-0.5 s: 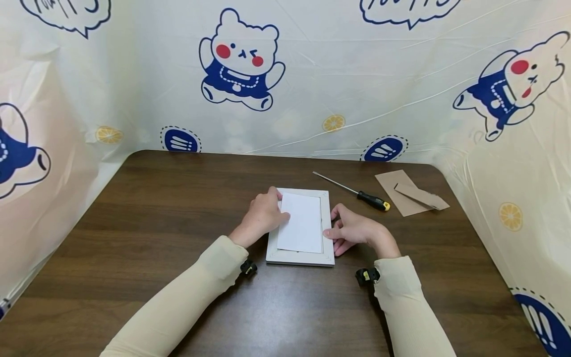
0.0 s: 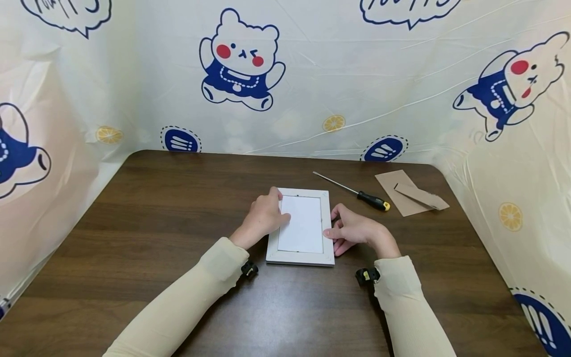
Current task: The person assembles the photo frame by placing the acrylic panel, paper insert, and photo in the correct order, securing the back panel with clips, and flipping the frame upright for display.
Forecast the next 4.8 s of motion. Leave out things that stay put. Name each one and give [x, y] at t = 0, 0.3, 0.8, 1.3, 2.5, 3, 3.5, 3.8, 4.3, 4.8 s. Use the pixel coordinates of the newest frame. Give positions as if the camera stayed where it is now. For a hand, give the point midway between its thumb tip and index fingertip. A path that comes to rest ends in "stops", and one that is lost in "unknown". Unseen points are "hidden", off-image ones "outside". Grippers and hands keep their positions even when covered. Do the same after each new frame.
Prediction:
left hand: [276, 207] [276, 207] [268, 200] [263, 198] [266, 210] stops
right hand: [318, 227] [318, 227] [318, 227] [319, 227] [318, 227] [318, 227] [331, 210] [356, 189] [393, 174] [405, 175]

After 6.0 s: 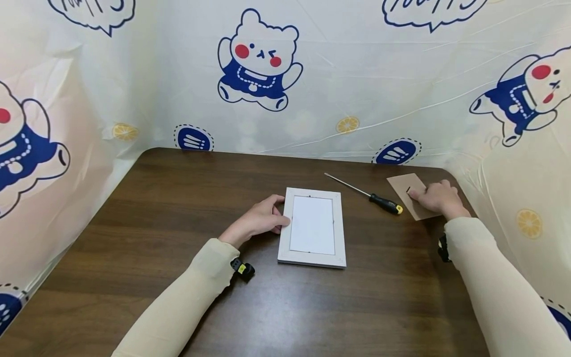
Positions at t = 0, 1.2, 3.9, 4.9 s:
brown back panel with stand: [418, 196] [419, 197] [431, 198] [419, 188]
right hand: [415, 192] [418, 193] [436, 188] [426, 176]

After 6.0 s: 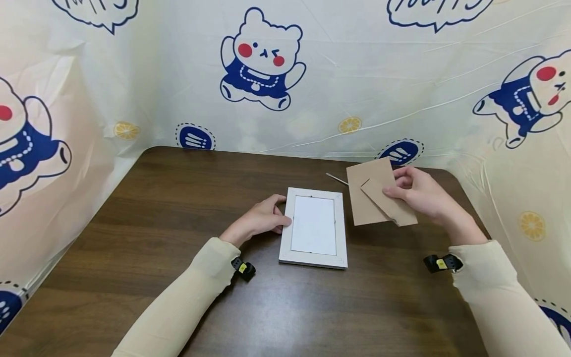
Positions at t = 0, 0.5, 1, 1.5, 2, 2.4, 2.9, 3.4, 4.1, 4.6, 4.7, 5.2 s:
brown back panel with stand: [374, 192] [353, 201] [334, 210] [322, 217] [317, 220] [315, 221] stops
right hand: [380, 183] [358, 193] [339, 203] [328, 209] [323, 212] [322, 213] stops

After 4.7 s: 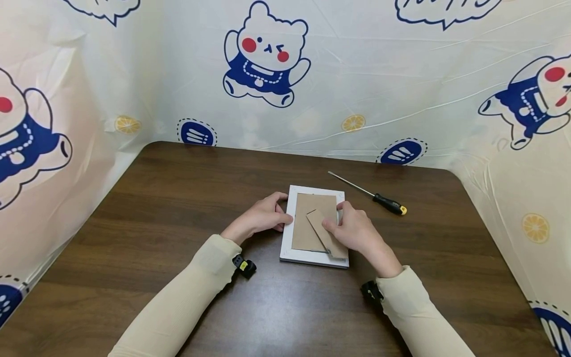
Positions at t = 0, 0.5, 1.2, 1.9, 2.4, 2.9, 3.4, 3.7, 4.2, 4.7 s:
right hand: [323, 216] [323, 216] [321, 218] [320, 221] [319, 218] [319, 218] [339, 205] [358, 195] [379, 189] [375, 195]

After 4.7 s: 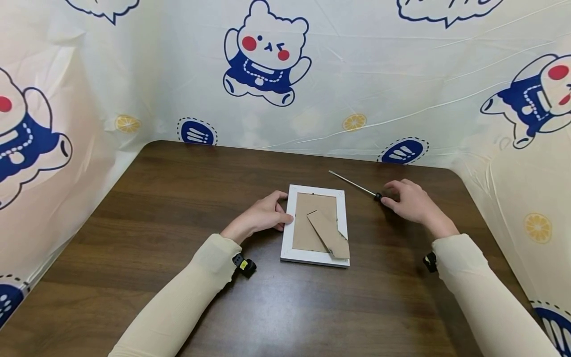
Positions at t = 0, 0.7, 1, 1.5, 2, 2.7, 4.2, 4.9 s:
screwdriver with black and yellow handle: [375, 195] [376, 195] [376, 196] [379, 193] [375, 191] [366, 200] [368, 200] [356, 186]
right hand: [376, 194] [373, 199] [375, 200] [377, 198] [371, 195] [360, 201] [361, 201] [352, 187]

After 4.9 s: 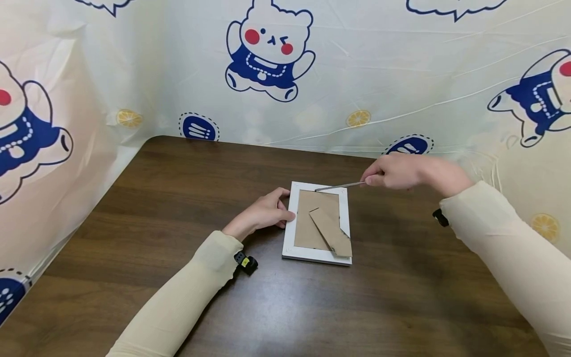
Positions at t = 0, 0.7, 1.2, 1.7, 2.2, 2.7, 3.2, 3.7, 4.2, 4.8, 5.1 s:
screwdriver with black and yellow handle: [360, 183] [358, 184] [353, 195] [350, 202] [347, 209] [347, 215] [346, 218] [345, 222] [345, 223] [354, 207] [358, 208]
right hand: [355, 185] [353, 187] [348, 201] [349, 213] [358, 220] [354, 221] [351, 223] [350, 226] [348, 226] [353, 217] [353, 215]

